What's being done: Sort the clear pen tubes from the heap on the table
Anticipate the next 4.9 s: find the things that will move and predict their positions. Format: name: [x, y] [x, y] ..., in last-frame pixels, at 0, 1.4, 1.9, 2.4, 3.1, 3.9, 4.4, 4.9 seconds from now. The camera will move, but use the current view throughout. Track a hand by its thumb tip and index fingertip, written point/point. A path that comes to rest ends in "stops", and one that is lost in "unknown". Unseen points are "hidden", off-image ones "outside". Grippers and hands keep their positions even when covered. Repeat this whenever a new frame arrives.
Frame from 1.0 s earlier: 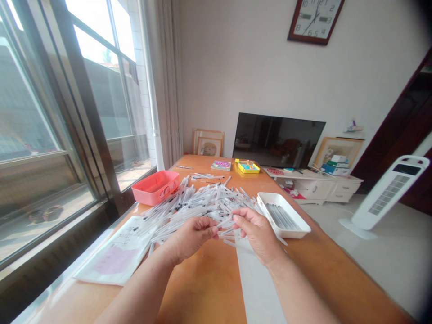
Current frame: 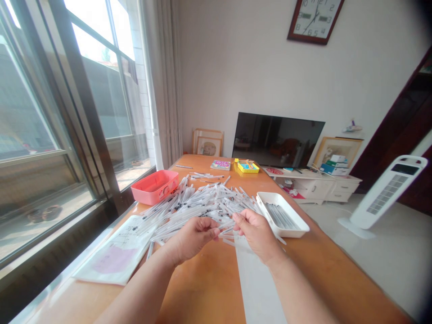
left hand: [221, 231]/[220, 240] [223, 228]/[221, 239] [222, 230]/[220, 239] [221, 226]/[223, 237] [221, 228]/[219, 236] [190, 226]/[195, 224] [195, 229]/[196, 231] [197, 230]/[200, 226]
right hand: [236, 213]/[237, 225] [238, 210]/[233, 217] [237, 211]/[241, 227] [238, 212]/[233, 217] [234, 212]/[231, 216] [246, 208]/[244, 214] stops

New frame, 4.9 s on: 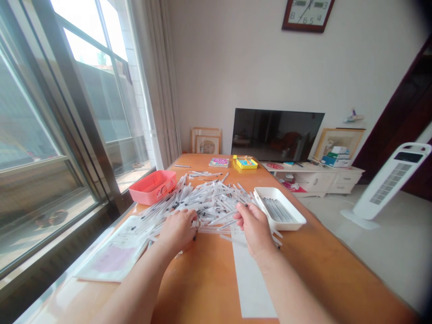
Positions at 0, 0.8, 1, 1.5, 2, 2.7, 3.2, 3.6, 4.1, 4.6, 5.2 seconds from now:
clear pen with dark refill: [229, 224] [230, 223] [229, 223] [228, 224] [226, 224] [219, 226] [205, 230] [206, 229] [206, 228] [209, 229] [212, 228]
clear empty pen tube: hidden hidden [183, 248] [204, 265] [207, 269] stops
left hand: [193, 227]/[196, 224] [206, 218]/[210, 213] [206, 218]/[211, 212] [201, 211]/[201, 207] [202, 213]/[200, 212] [200, 211]/[201, 210] [197, 203]/[196, 222] [199, 203]/[193, 220] [199, 202]/[194, 220] [199, 203]/[199, 223] [197, 201]/[203, 215]
right hand: [238, 203]/[239, 212] [244, 200]/[242, 207] [244, 199]/[242, 206] [243, 200]/[240, 207] [238, 202]/[237, 208] [229, 209]/[230, 212] [212, 225]/[212, 229] [213, 226]/[214, 232] [213, 227]/[214, 233] [219, 218]/[217, 228] [225, 224]/[226, 230]

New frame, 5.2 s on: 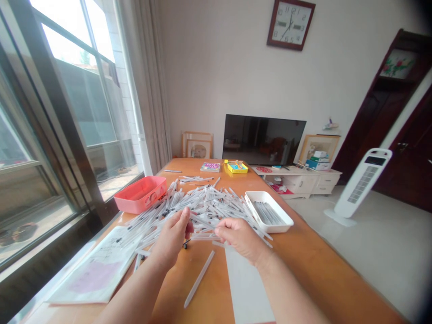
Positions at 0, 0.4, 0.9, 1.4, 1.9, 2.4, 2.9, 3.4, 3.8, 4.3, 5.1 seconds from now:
clear pen with dark refill: [205, 236] [251, 196] [269, 200] [275, 201] [259, 209] hidden hidden hidden hidden hidden hidden
clear empty pen tube: [199, 279] [199, 279] [199, 279] [199, 279] [199, 279] [199, 279] [199, 279] [197, 283] [193, 276] [217, 231] [208, 232]
left hand: [189, 208]/[195, 222] [196, 213]/[196, 223] [200, 216]/[198, 226] [201, 219]/[197, 229] [197, 218]/[194, 228] [190, 213]/[189, 223] [182, 209]/[180, 217] [166, 204]/[166, 209] [166, 205]/[166, 210] [171, 223]/[174, 221] [174, 223]/[175, 223]
right hand: [217, 230]/[218, 237] [256, 204]/[255, 207] [273, 202]/[274, 199] [281, 186]/[278, 193] [255, 198]/[258, 203] [258, 202]/[257, 204] [220, 233]/[216, 233] [210, 274]/[200, 272] [205, 271]/[200, 270] [225, 229]/[225, 232] [216, 232]/[215, 228]

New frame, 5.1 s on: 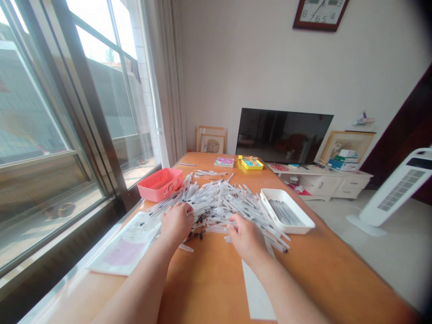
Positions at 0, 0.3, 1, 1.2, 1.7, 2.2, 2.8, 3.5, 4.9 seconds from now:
clear empty pen tube: [223, 224] [221, 221] [217, 217] [192, 205] [184, 212] [186, 214] [207, 220] [213, 224] [203, 221]
thin black ink refill: hidden hidden hidden hidden hidden [216, 216] [238, 206] [236, 208] hidden
left hand: [191, 213]/[192, 213] [207, 213]/[207, 215] [214, 208]/[217, 213] [194, 196]/[198, 201] [184, 195]/[190, 200] [187, 197]/[193, 202] [215, 215]/[219, 217] [220, 222]/[223, 228] [209, 211]/[205, 215]
right hand: [232, 225]/[230, 222] [232, 224]/[229, 219] [225, 226]/[222, 218] [229, 225]/[225, 223] [215, 217]/[210, 215] [230, 209]/[227, 208] [253, 198]/[259, 195] [253, 196]/[255, 194] [227, 217]/[220, 211]

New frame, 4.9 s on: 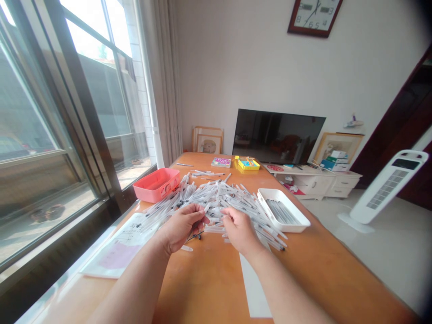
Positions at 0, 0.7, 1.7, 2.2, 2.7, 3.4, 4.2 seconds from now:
clear empty pen tube: [203, 221] [193, 219] [191, 218] [197, 218] [205, 218] [213, 215] [216, 216]
small black pen tip: [200, 237] [200, 237] [194, 240] [207, 219] [213, 218] hidden hidden
left hand: [208, 212]/[204, 216] [199, 207]/[195, 209] [198, 207]/[194, 209] [202, 210]/[200, 212] [208, 212]/[205, 215] [211, 212]/[209, 216] [214, 219]/[212, 222]
right hand: [226, 217]/[219, 211] [224, 225]/[219, 224] [193, 238]/[192, 241] [213, 224]/[211, 226] [217, 222]/[216, 222] [224, 208]/[222, 207] [225, 211]/[223, 208]

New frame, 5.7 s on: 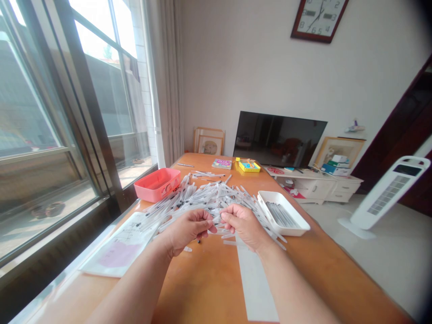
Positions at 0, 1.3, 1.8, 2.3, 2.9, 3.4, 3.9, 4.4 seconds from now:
right hand: [223, 214]/[222, 216] [221, 209]/[229, 223] [221, 209]/[229, 223] [222, 207]/[224, 219] [224, 205]/[225, 218] [227, 202]/[227, 215] [228, 203]/[226, 214] [229, 202]/[225, 210]

